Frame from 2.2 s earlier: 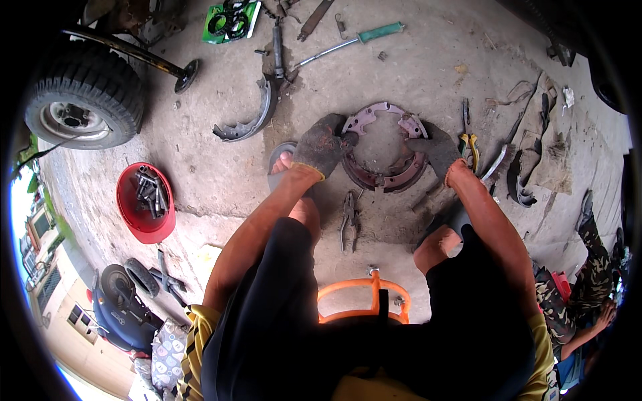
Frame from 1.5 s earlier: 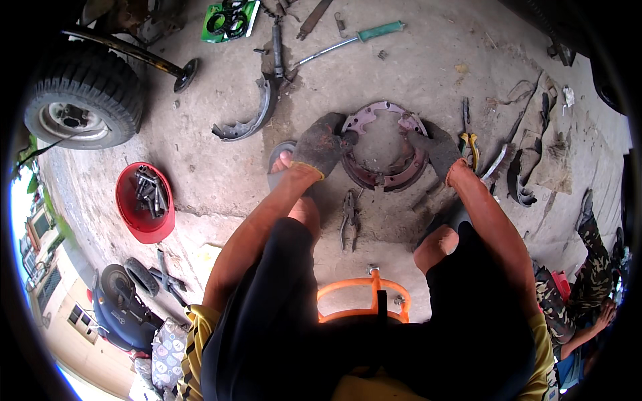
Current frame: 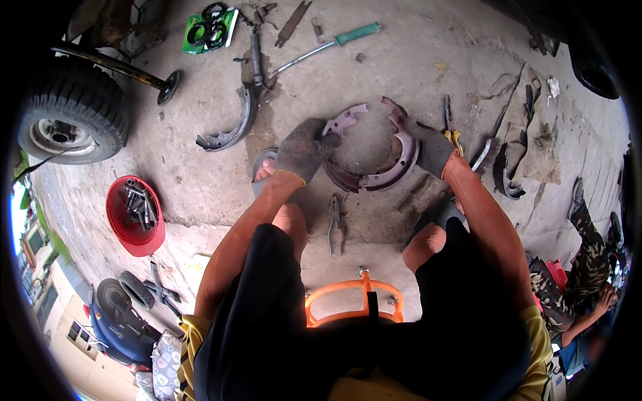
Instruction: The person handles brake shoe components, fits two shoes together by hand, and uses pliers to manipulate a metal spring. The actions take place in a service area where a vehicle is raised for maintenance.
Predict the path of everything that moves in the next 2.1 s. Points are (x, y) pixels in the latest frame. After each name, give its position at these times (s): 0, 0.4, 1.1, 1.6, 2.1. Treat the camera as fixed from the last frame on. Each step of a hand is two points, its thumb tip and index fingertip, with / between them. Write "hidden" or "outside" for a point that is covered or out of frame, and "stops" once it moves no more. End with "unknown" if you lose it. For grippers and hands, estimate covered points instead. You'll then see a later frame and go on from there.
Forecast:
left hand: (338, 140)/(325, 128) (333, 135)/(317, 121) (377, 193)/(379, 177) (377, 189)/(371, 174) (377, 190)/(374, 180)
right hand: (407, 120)/(394, 118) (409, 121)/(395, 118) (404, 135)/(391, 135) (408, 136)/(397, 132) (403, 141)/(394, 136)

